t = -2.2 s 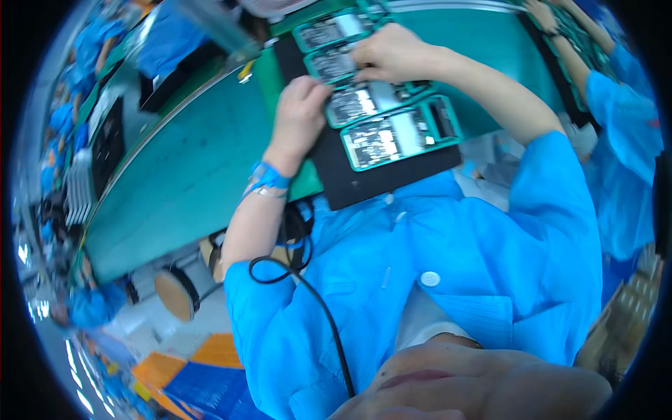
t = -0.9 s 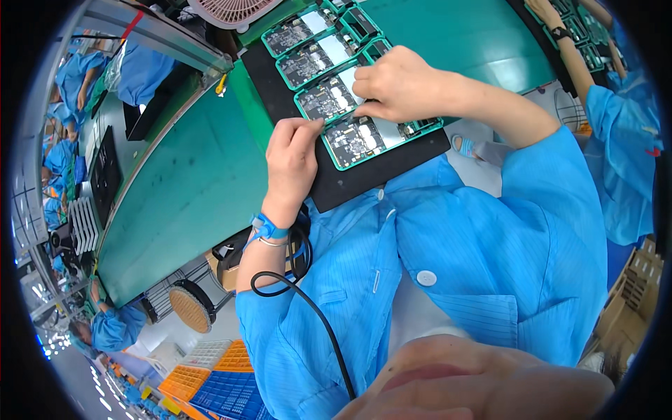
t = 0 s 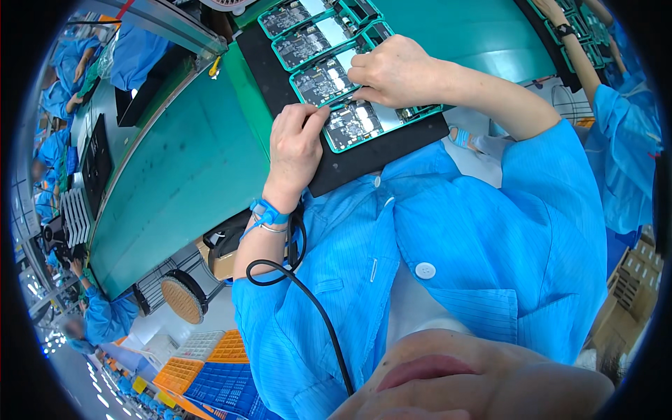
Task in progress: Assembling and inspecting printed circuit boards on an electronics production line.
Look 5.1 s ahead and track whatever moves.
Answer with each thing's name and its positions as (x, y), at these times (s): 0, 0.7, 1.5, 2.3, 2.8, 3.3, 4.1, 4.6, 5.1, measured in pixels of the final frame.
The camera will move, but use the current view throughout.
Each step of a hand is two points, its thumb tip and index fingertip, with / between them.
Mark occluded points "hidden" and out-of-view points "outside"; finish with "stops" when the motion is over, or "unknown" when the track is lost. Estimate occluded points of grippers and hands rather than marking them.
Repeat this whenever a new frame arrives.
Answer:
black tray of green-cased circuit boards: (338, 82) (338, 82) (361, 37) (340, 19) (332, 30) (407, 22) (384, 34) stops
metal tweezers: (344, 98) (339, 100) hidden hidden hidden hidden (247, 56) (226, 76) (209, 93)
thin green stick tool: (336, 107) (311, 101) (286, 95) (284, 85) (272, 106) (295, 90) (248, 88) hidden hidden
left hand: (316, 125)/(325, 111) (319, 130)/(328, 114) (292, 105)/(280, 102) (286, 96)/(283, 86) (280, 114)/(275, 101) (294, 107)/(300, 88) (251, 95)/(249, 89) (238, 102)/(239, 95) (231, 105)/(232, 96)
right hand: (363, 95)/(364, 78) (362, 95)/(368, 81) (420, 12)/(423, 11) outside/(389, 2) outside (434, 6)/(438, 10) (256, 47)/(249, 45) (220, 102)/(217, 92) (213, 96)/(220, 93)

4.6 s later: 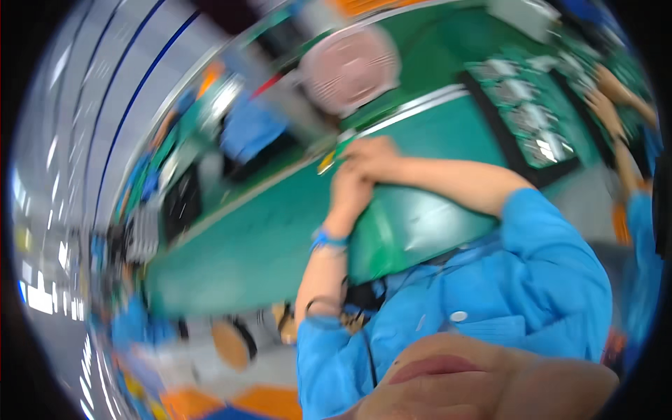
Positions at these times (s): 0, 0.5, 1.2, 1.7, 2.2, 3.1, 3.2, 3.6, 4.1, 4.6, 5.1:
metal tweezers: (365, 138) (337, 154) (335, 150) (338, 151) (340, 151) (356, 144) (358, 145) (342, 151) (348, 147) (354, 144) (355, 148)
right hand: (349, 169)/(344, 155) (341, 159)/(349, 158) (340, 156)/(348, 156) (342, 156)/(350, 157) (341, 157)/(350, 158) (349, 150)/(356, 149) (352, 150)/(359, 150) (342, 154)/(348, 154) (354, 171)/(359, 167) (348, 148)/(354, 148) (349, 153)/(356, 152)

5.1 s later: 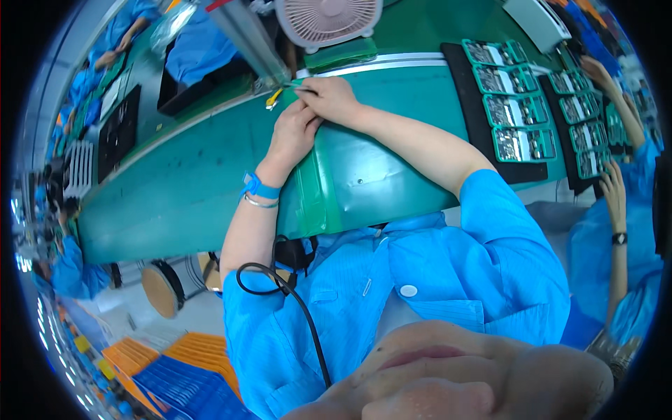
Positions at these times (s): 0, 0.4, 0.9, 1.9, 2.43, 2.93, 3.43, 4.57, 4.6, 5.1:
metal tweezers: (304, 90) (289, 92) (286, 94) (282, 96) (313, 86) stops
right hand: (296, 94)/(304, 95) (288, 98)/(300, 102) (300, 106)/(302, 98) (286, 105)/(292, 105) (300, 89)/(311, 90) stops

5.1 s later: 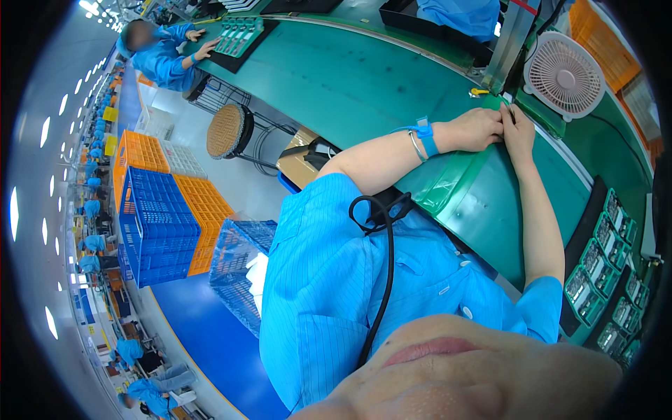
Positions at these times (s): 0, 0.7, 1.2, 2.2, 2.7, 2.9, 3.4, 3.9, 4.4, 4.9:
black tray of green-cased circuit boards: (237, 40) (237, 40) (237, 40) (237, 40) (237, 40) (237, 40) (237, 40) (237, 40) (237, 40) (265, 42)
metal tweezers: (510, 112) (521, 105) (519, 105) (412, 117) (416, 133) (419, 118) (439, 98) (429, 111) (431, 112) (444, 104)
thin green stick tool: hidden (309, 91) (272, 179) hidden hidden hidden hidden (293, 179) (249, 81) (240, 66)
left hand: (499, 142)/(502, 137) (322, 88)/(316, 74) (275, 181)/(271, 177) (323, 162)/(322, 167) (291, 170)/(290, 175) (267, 199)/(266, 204) (222, 145)/(229, 145) (300, 191)/(308, 200) (258, 86)/(264, 85) (249, 57)/(251, 65)
right hand: (501, 105)/(503, 114) (511, 97)/(509, 106) (508, 97)/(506, 104) (409, 116)/(408, 114) (415, 132)/(410, 127) (414, 113)/(412, 108) (427, 96)/(435, 102) (418, 102)/(427, 107) (424, 112)/(433, 114) (433, 99)/(433, 110)

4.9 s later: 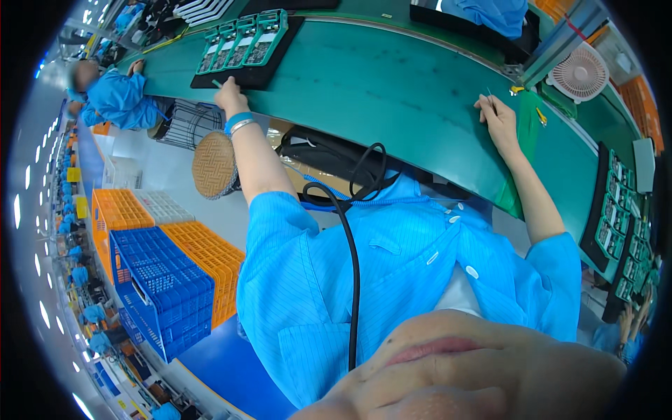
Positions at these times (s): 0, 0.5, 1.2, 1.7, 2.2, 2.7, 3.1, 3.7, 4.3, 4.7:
black tray of green-cased circuit boards: (247, 50) (259, 65) (429, 132) (441, 134) stops
metal tweezers: (491, 102) (483, 103) (501, 151) (525, 140) (529, 141) (529, 144) (526, 140) (435, 68) (440, 41) (437, 40)
thin green stick tool: (218, 85) (235, 106) (259, 38) (277, 0) outside outside (277, 0) (412, 54) (372, 36) (374, 39)
bunch of small black flex cables: hidden hidden hidden hidden hidden hidden outside (420, 65) (402, 54) (403, 54)
left hand: (229, 72)/(231, 80) (256, 96)/(248, 96) (379, 152)/(370, 123) (285, 3)/(276, 6) outside/(280, 1) (282, 1)/(281, 3) (281, 4)/(279, 5) (422, 66)/(424, 68) (391, 48)/(394, 46) (392, 50)/(395, 49)
right hand: (482, 98)/(479, 108) (474, 98)/(469, 106) (481, 150)/(493, 157) (519, 130)/(520, 133) (521, 134)/(520, 138) (520, 136)/(521, 141) (519, 135)/(521, 140) (449, 74)/(446, 66) (445, 50)/(450, 46) (443, 51)/(448, 46)

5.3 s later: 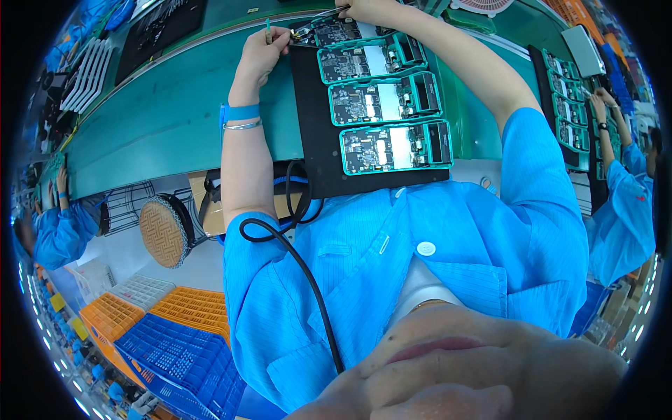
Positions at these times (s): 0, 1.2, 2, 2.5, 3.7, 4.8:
metal tweezers: (331, 13) (333, 18) (343, 35) (335, 31) (350, 76) (378, 107)
thin green stick tool: (268, 30) (283, 28) (260, 28) (286, 32) (279, 106) (338, 122)
bunch of small black flex cables: (301, 37) (309, 50) (294, 51) (318, 57) (316, 98) (360, 120)
left hand: (289, 34)/(292, 35) (305, 35)/(307, 36) (284, 35)/(287, 36) (312, 39)/(315, 39) (302, 103)/(303, 96) (354, 122)/(351, 117)
right hand: (344, 15)/(347, 8) (343, 33)/(344, 25) (358, 43)/(362, 36) (338, 49)/(348, 43) (367, 73)/(367, 67) (391, 113)/(396, 105)

